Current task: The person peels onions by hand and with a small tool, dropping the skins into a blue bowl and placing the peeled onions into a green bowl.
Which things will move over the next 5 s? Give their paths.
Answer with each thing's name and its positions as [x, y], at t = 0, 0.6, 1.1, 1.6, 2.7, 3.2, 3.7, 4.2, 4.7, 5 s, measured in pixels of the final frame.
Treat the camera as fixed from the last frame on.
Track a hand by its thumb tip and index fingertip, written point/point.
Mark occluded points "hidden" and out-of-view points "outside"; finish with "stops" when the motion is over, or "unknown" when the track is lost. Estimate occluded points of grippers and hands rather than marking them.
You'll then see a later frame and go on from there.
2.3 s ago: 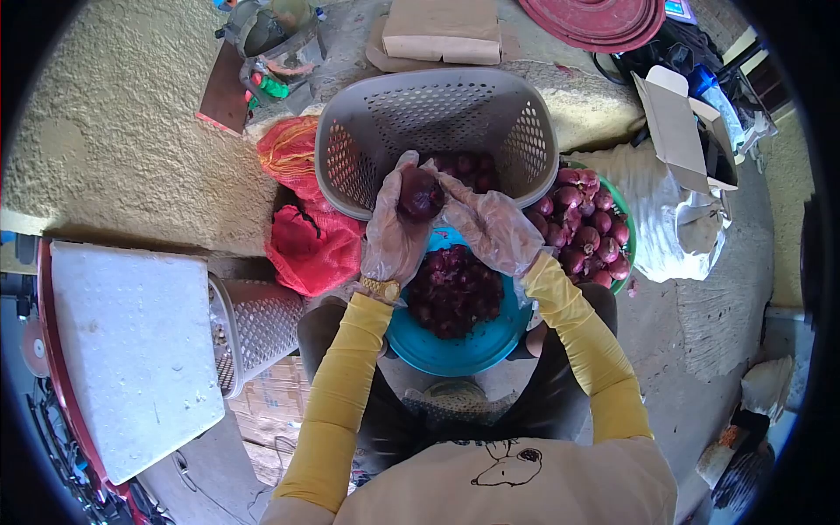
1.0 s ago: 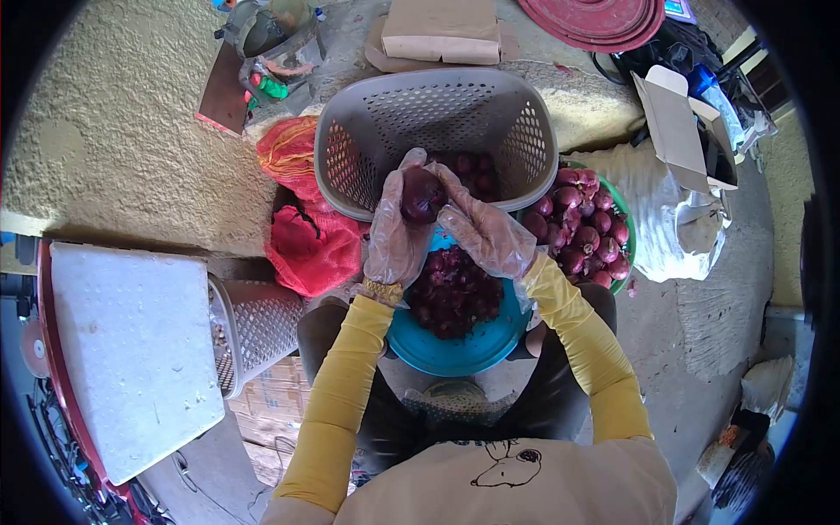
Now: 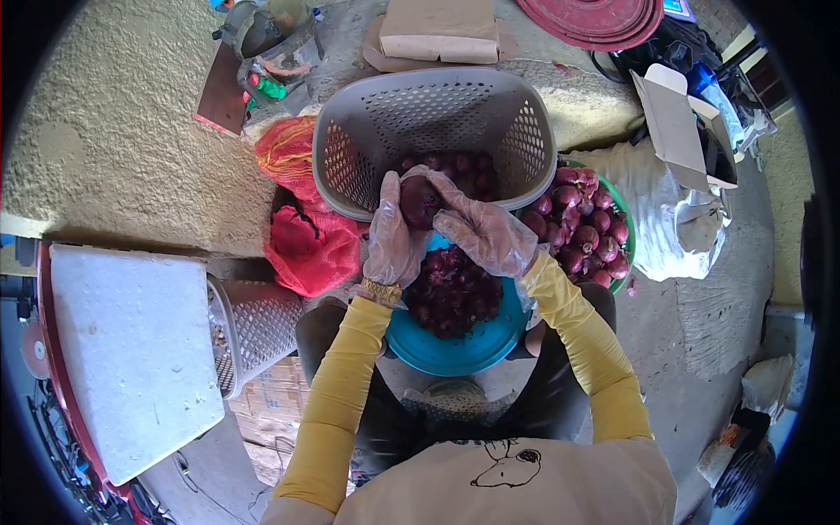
dark purple onion: [420, 202] [420, 211] [421, 235] [418, 230] [430, 227] [418, 217] [430, 228] [431, 224] [405, 201] [410, 198]
piece of onion skin: hidden hidden hidden hidden [457, 214] [473, 221] [465, 217] [494, 192] hidden hidden
left hand: [383, 179]/[426, 172] [399, 180]/[426, 191] [414, 190]/[441, 212] [402, 185]/[429, 206] [431, 215]/[434, 205] [390, 178]/[430, 196] [406, 185]/[442, 218] [418, 191]/[437, 198] [374, 174]/[411, 174] [375, 169]/[416, 162]
right hand: [440, 226]/[435, 173] [441, 233]/[431, 184] [448, 257]/[430, 204] [453, 279]/[445, 206] [441, 223]/[444, 208] [444, 241]/[448, 229] [444, 225]/[450, 209] [467, 191]/[471, 196] [472, 294]/[477, 280] [486, 290]/[484, 287]

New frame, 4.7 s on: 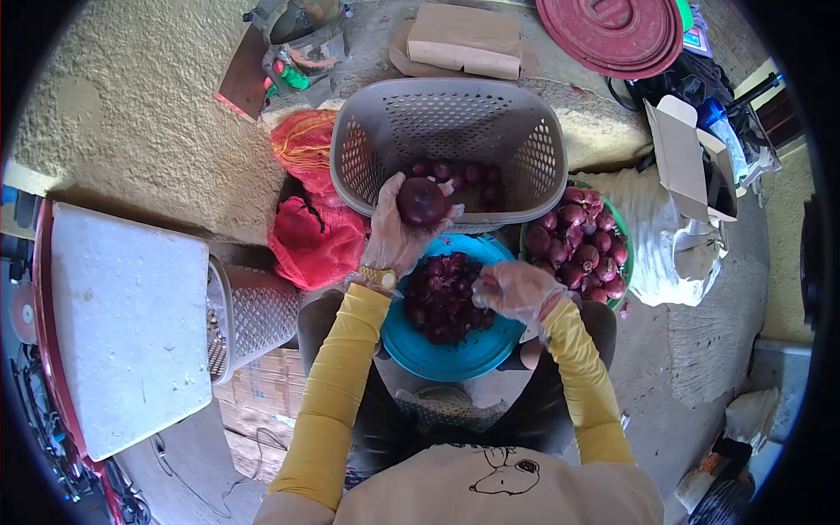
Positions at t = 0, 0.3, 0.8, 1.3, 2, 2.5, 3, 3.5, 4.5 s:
pinkish-red unpeeled onion: hidden hidden hidden hidden hidden [607, 262] [546, 246] [481, 244] [444, 242]
red utility knife: hidden hidden hidden hidden hidden hidden [571, 288] [505, 283] [502, 244]
left hand: [394, 172]/[430, 177] [397, 168]/[436, 165] [385, 172]/[427, 163] [400, 176]/[430, 171] [420, 184]/[437, 184] [414, 186]/[431, 183] [445, 196]/[458, 188] [494, 275]/[496, 222] [460, 262]/[453, 220]
right hand: [477, 299]/[482, 286] [485, 299]/[483, 296] [496, 295]/[503, 289] [494, 290]/[499, 285] [592, 235]/[596, 221] [593, 271]/[609, 253] [556, 240]/[548, 223] [497, 220]/[479, 240] [472, 236]/[467, 232]

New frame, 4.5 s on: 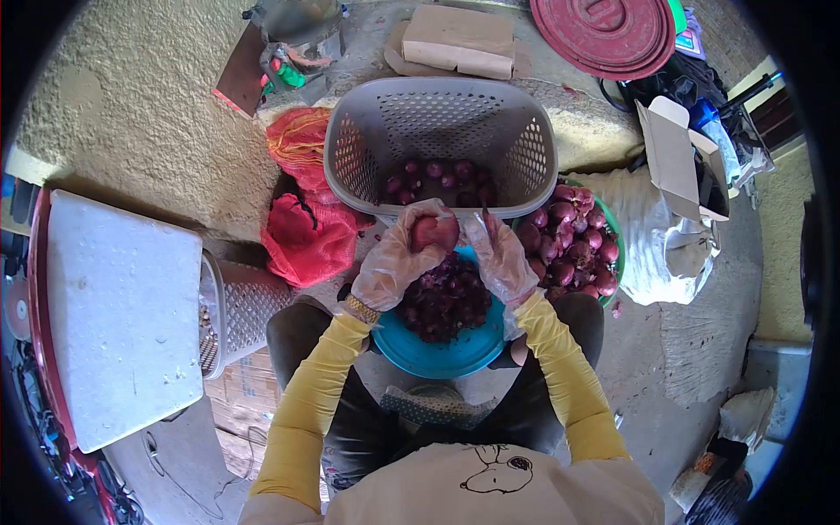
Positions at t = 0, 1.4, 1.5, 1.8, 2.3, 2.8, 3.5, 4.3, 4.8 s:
pinkish-red unpeeled onion: [434, 234] [400, 244] [403, 252] [424, 260] [426, 259] [431, 258] [409, 247] [429, 201] [442, 197]
red utility knife: [492, 236] [489, 295] [491, 290] [478, 284] [464, 294] [464, 292] [483, 291] [474, 206] [478, 200]
left hand: [450, 252]/[444, 212] [421, 258]/[393, 209] [424, 267]/[394, 220] [440, 274]/[417, 232] [443, 272]/[417, 228] [445, 268]/[424, 227] [398, 235]/[407, 228] [398, 174]/[432, 176] [418, 170]/[456, 176]
right hand: [462, 228]/[458, 224] [485, 313]/[489, 276] [482, 324]/[500, 274] [477, 326]/[498, 274] [465, 328]/[481, 278] [460, 323]/[477, 276] [479, 321]/[489, 279] [454, 236]/[480, 205] [460, 221]/[478, 198]

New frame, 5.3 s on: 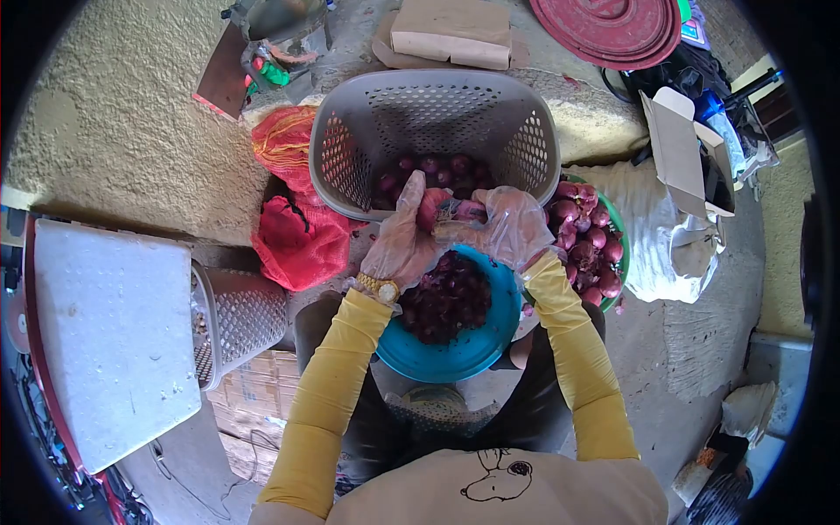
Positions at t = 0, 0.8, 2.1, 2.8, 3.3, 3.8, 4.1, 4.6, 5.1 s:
pinkish-red unpeeled onion: [434, 211] [433, 219] [424, 222] [421, 224] [432, 222] [437, 225] [438, 228] [425, 223] [434, 225]
red utility knife: [472, 211] [463, 218] [458, 221] [454, 221] [461, 217] [466, 221] [467, 224] [456, 222] [463, 220]
left hand: [406, 176]/[440, 192] [415, 192]/[441, 192] [403, 192]/[417, 186] [406, 196]/[422, 193] [419, 191]/[441, 192] [460, 244]/[436, 194] [460, 240]/[442, 200] [410, 202]/[428, 195] [422, 195]/[444, 198]
right hand: [447, 238]/[478, 209] [436, 240]/[467, 218] [427, 231]/[450, 232] [418, 242]/[449, 228] [431, 244]/[470, 222] [434, 256]/[470, 216] [434, 257]/[468, 218] [426, 241]/[452, 227] [437, 246]/[470, 220]

